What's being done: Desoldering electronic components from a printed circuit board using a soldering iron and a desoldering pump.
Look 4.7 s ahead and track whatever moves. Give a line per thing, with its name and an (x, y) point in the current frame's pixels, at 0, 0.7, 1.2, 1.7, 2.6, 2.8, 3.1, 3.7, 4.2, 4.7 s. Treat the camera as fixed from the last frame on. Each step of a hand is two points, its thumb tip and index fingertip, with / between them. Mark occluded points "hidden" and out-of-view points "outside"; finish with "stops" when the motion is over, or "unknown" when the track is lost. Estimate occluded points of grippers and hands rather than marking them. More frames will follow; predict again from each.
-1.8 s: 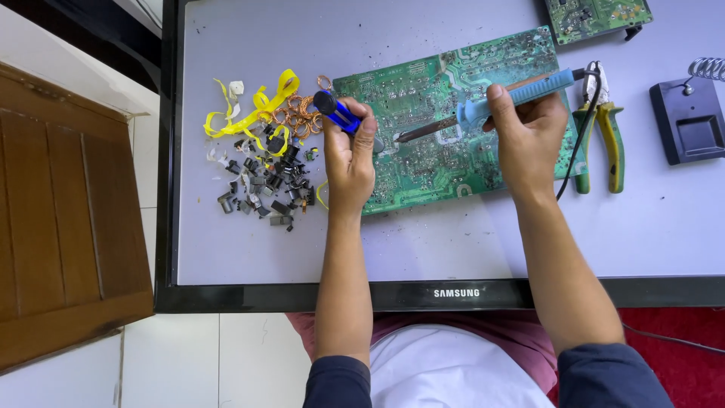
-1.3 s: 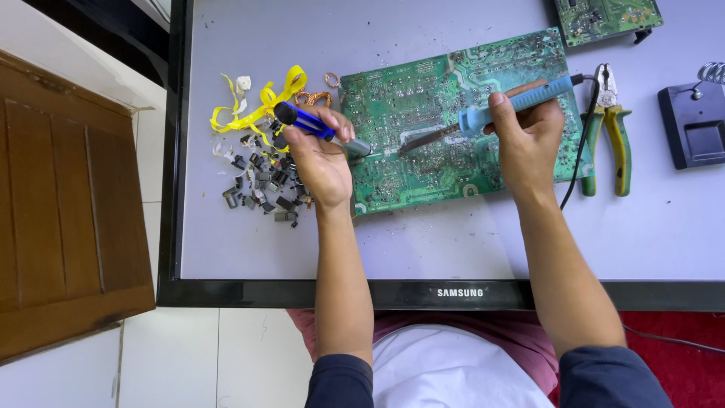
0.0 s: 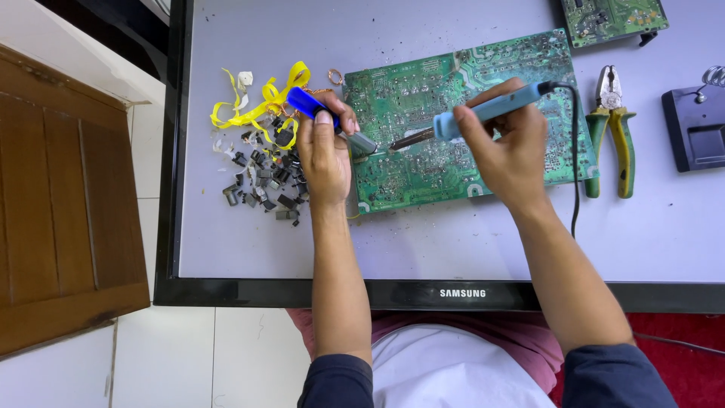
light blue soldering iron: (467, 119) (439, 106) (495, 133) (496, 134) (494, 127) (511, 125) (495, 134) stops
blue and grey desoldering pump: (334, 121) (327, 120) (346, 118) (396, 124) (320, 130) (330, 131) (341, 135) stops
left hand: (324, 113)/(341, 111) (331, 113)/(329, 100) (363, 113)/(357, 104) (414, 123)/(412, 115) (273, 129)/(321, 114) (279, 131)/(338, 124) (289, 136)/(351, 137) (323, 131)/(365, 148) (327, 131)/(369, 150) (321, 132)/(365, 149)
right hand: (457, 108)/(471, 107) (414, 106)/(442, 104) (491, 121)/(499, 118) (493, 122)/(500, 120) (501, 107)/(506, 112) (521, 102)/(525, 107) (504, 110)/(506, 116) (503, 111)/(505, 118) (496, 113)/(498, 119) (503, 113)/(505, 118)

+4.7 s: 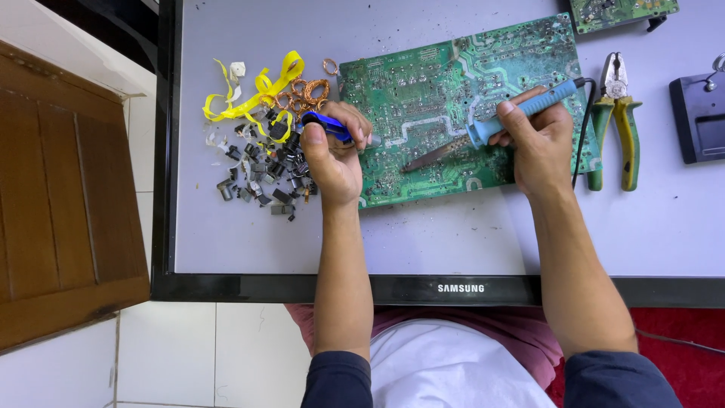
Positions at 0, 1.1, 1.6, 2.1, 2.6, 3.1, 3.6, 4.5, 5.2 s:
light blue soldering iron: (493, 127) (490, 189) (480, 214) (485, 205) (480, 205) (478, 216) (473, 210) (487, 197) (485, 190)
left hand: (313, 124)/(360, 141) (306, 122)/(351, 140) (310, 121)/(353, 138) (310, 122)/(358, 140) (311, 123)/(359, 141) (307, 121)/(357, 141) (304, 123)/(355, 143) (296, 123)/(347, 141) (296, 123)/(347, 140)
right hand: (504, 103)/(506, 108) (489, 200)/(500, 184) (478, 227)/(485, 217) (484, 214)/(489, 214) (482, 212)/(485, 214) (482, 225)/(484, 227) (474, 219)/(477, 221) (489, 205)/(505, 202) (489, 196)/(511, 201)

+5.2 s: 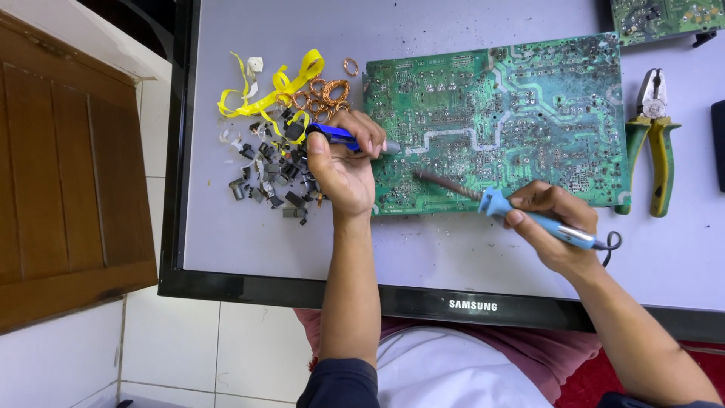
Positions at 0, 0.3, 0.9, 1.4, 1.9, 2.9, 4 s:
light blue soldering iron: (505, 209) (512, 209) (521, 196) (513, 199) (487, 233) (499, 229) (512, 151)
left hand: (317, 136)/(367, 153) (315, 135)/(366, 153) (313, 133)/(364, 153) (312, 133)/(362, 153) (311, 131)/(363, 153) (312, 136)/(363, 153) (302, 132)/(354, 152)
right hand: (510, 215)/(533, 222) (518, 214)/(537, 217) (523, 202)/(539, 205) (515, 201)/(536, 209) (493, 238)/(498, 246) (501, 238)/(521, 240) (507, 138)/(527, 152)

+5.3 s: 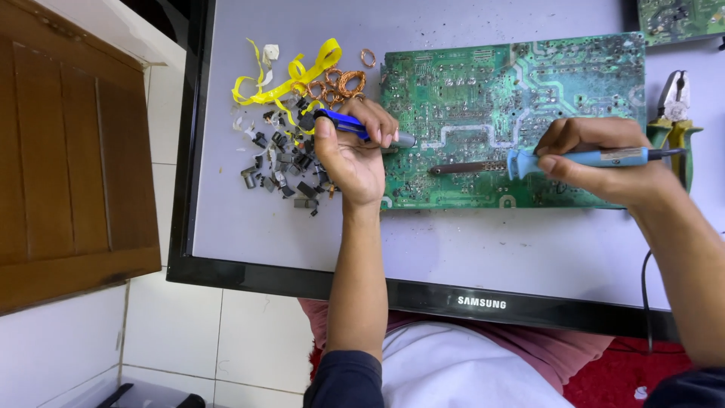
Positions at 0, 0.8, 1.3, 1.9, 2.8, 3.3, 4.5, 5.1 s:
light blue soldering iron: (542, 162) (541, 162) (555, 160) (537, 162) (536, 173) (552, 165) (546, 175) (535, 179)
blue and grey desoldering pump: (361, 128) (364, 128) (363, 128) (361, 129) (373, 131) (377, 144) (387, 140) (374, 125)
left hand: (322, 121)/(375, 142) (327, 120)/(377, 144) (325, 118)/(375, 142) (326, 119)/(376, 143) (345, 124)/(388, 145) (347, 132)/(391, 162) (355, 119)/(398, 156) (363, 114)/(389, 118)
right hand: (541, 165)/(566, 170) (544, 154)/(559, 164) (552, 160)/(577, 169) (539, 155)/(559, 166) (534, 163)/(559, 182) (556, 156)/(578, 169) (555, 169)/(575, 181) (541, 173)/(560, 182)

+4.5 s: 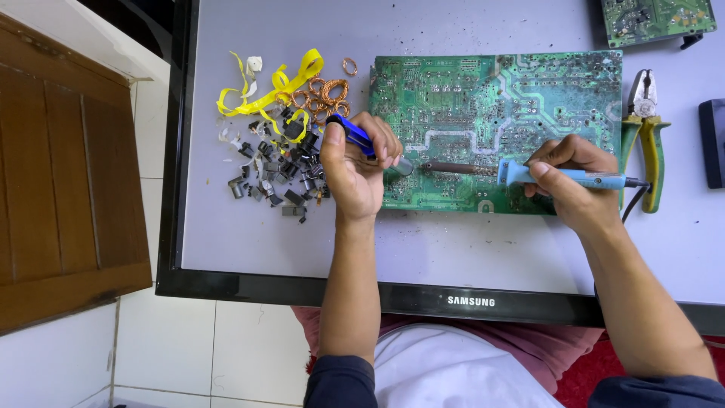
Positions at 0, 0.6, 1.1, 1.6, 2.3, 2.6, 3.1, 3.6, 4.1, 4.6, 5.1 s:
light blue soldering iron: (526, 173) (515, 177) (520, 179) (517, 177) (530, 171) (545, 163) (542, 165) (522, 176) (514, 183) (502, 178) (500, 173)
blue and grey desoldering pump: (368, 144) (356, 131) (360, 124) (365, 130) (380, 128) (422, 128) (379, 138) (325, 135) (335, 133) stops
left hand: (336, 125)/(379, 159) (344, 120)/(370, 123) (356, 113)/(381, 112) (356, 117)/(376, 118) (379, 119)/(400, 122) (441, 144)/(442, 134) (352, 131)/(390, 146) (273, 129)/(328, 135) (294, 124)/(341, 130) (285, 127)/(346, 132) (286, 132)/(350, 144)
right hand: (534, 167)/(554, 177) (521, 171)/(540, 179) (526, 171)/(548, 182) (524, 169)/(547, 179) (541, 159)/(558, 171) (558, 153)/(578, 165) (555, 155)/(573, 164) (527, 171)/(546, 179) (518, 177)/(537, 187) (510, 173)/(517, 180) (508, 167)/(516, 176)

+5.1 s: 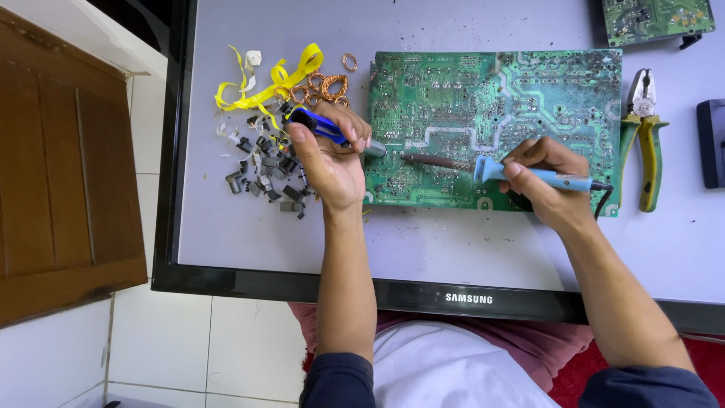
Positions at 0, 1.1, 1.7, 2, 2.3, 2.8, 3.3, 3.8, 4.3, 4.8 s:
light blue soldering iron: (500, 171) (497, 134) (497, 122) (501, 130) (504, 150) (500, 132) (496, 151) (498, 162) (501, 145) (472, 178)
left hand: (286, 127)/(350, 139) (300, 119)/(348, 142) (299, 120)/(347, 142) (304, 125)/(350, 146) (316, 127)/(356, 148) (307, 126)/(353, 147) (309, 128)/(353, 148) (309, 127)/(355, 149) (302, 126)/(351, 146) (319, 125)/(357, 147)
right hand: (508, 165)/(516, 174) (503, 118)/(518, 128) (500, 105)/(514, 113) (509, 128)/(518, 128) (511, 150)/(518, 151) (505, 120)/(521, 129) (499, 164)/(508, 163) (500, 162)/(506, 165) (505, 130)/(526, 146) (468, 184)/(484, 197)

